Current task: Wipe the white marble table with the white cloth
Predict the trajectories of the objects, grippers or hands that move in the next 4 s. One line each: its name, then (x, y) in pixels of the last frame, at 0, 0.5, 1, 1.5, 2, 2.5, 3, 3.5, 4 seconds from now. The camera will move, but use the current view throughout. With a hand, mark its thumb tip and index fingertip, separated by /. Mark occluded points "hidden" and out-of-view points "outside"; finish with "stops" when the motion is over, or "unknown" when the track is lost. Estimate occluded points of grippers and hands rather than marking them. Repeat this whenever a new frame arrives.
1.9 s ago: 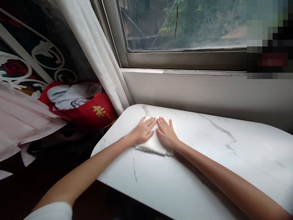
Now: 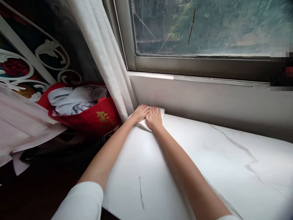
white folded cloth: (148, 119) (142, 135) (154, 216) (169, 126) (177, 131) outside (210, 169) (211, 134) (249, 199)
left hand: (147, 111)/(150, 107) (142, 127)/(145, 121) (147, 203)/(157, 182) (169, 120)/(170, 114) (176, 125)/(177, 118) (204, 212)/(208, 185) (210, 158)/(209, 143) (212, 129)/(212, 121) (250, 187)/(241, 164)
right hand: (148, 114)/(151, 107) (141, 134)/(146, 121) outside/(151, 184) (171, 123)/(171, 115) (179, 128)/(178, 119) outside/(204, 192) (214, 159)/(207, 141) (216, 130)/(212, 121) (252, 188)/(239, 164)

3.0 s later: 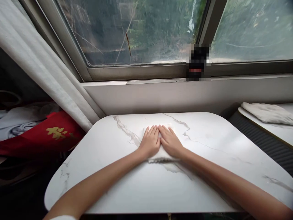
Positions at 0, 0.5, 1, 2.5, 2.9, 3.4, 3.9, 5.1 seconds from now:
white folded cloth: (161, 145) (165, 121) (181, 154) (201, 135) (248, 183) (232, 147) (212, 121) (208, 154)
left hand: (159, 137)/(160, 127) (163, 117)/(163, 111) (181, 146)/(177, 134) (200, 130)/(195, 121) (257, 181)/(237, 155) (236, 141)/(226, 129) (213, 116)/(207, 110) (210, 148)/(205, 135)
right hand: (161, 137)/(158, 126) (166, 116)/(164, 111) (181, 146)/(176, 134) (202, 130)/(194, 121) (251, 175)/(237, 154) (234, 138)/(222, 128) (212, 116)/(205, 110) (211, 147)/(203, 133)

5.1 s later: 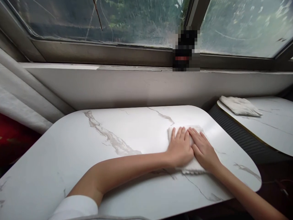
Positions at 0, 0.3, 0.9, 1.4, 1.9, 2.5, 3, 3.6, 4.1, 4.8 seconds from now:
white folded cloth: (190, 150) (178, 120) (176, 123) (165, 190) (144, 132) (144, 123) (130, 197) (113, 126) (111, 122) (53, 203)
left hand: (192, 144)/(189, 131) (177, 113)/(177, 108) (175, 116)/(173, 111) (166, 184)/(172, 162) (141, 124)/(141, 115) (141, 116)/(141, 109) (126, 194)/(133, 166) (111, 118)/(114, 110) (109, 116)/(113, 108) (54, 184)/(67, 160)
right hand: (194, 142)/(187, 128) (179, 113)/(176, 108) (176, 117)/(172, 110) (173, 198)/(166, 163) (144, 123)/(140, 115) (144, 115)/(142, 109) (135, 207)/(129, 170) (111, 119)/(113, 110) (110, 117)/(112, 108) (36, 206)/(53, 165)

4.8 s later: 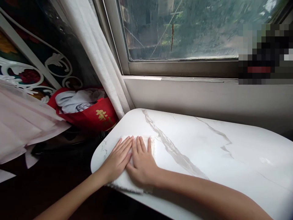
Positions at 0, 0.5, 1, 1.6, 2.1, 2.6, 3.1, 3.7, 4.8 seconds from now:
white folded cloth: (130, 165) (145, 117) (131, 125) (117, 172) (138, 118) (144, 124) (156, 186) (165, 122) (207, 209)
left hand: (130, 153)/(137, 140) (144, 111)/(148, 108) (132, 118)/(136, 114) (114, 164)/(122, 148) (138, 113)/(140, 109) (145, 119)/(147, 114) (153, 182)/(159, 162) (164, 117)/(166, 112) (206, 210)/(211, 180)
right hand: (126, 161)/(132, 140) (145, 112)/(148, 106) (130, 121)/(135, 113) (111, 179)/(116, 151) (137, 116)/(139, 109) (145, 122)/(146, 113) (156, 199)/(153, 164) (165, 119)/(166, 112) (211, 215)/(213, 183)

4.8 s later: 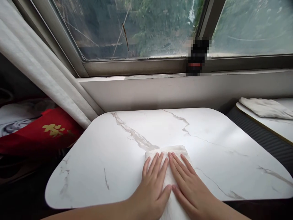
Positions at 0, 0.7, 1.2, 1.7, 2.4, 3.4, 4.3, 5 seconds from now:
white folded cloth: (169, 182) (167, 115) (175, 126) (207, 191) (184, 117) (233, 176) (216, 118) (257, 177)
left hand: (170, 184)/(171, 159) (165, 111)/(165, 106) (173, 120)/(172, 114) (211, 186)/(206, 161) (183, 112)/(181, 107) (241, 169)/(229, 150) (217, 113)/(210, 107) (268, 172)/(254, 150)
right hand: (173, 186)/(170, 160) (167, 111)/(166, 106) (175, 122)/(173, 114) (206, 189)/(206, 166) (185, 113)/(181, 107) (238, 170)/(231, 151) (218, 113)/(210, 108) (266, 173)/(257, 152)

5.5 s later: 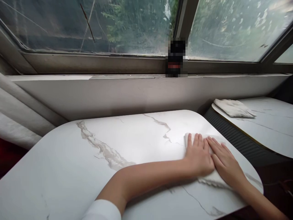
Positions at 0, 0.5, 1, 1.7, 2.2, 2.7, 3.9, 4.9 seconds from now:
white folded cloth: (210, 159) (177, 120) (182, 149) (155, 158) (142, 123) (135, 177) (108, 127) (65, 181)
left hand: (213, 154)/(206, 139) (177, 116)/(174, 109) (184, 143)/(180, 131) (151, 147)/(149, 135) (141, 118)/(142, 112) (134, 163)/(139, 146) (106, 120)/(111, 114) (65, 164)/(76, 146)
right hand: (213, 152)/(205, 137) (179, 115)/(174, 110) (184, 142)/(179, 131) (149, 154)/(147, 135) (141, 120)/(142, 111) (137, 175)/(137, 146) (108, 120)/(111, 112) (59, 169)/(70, 148)

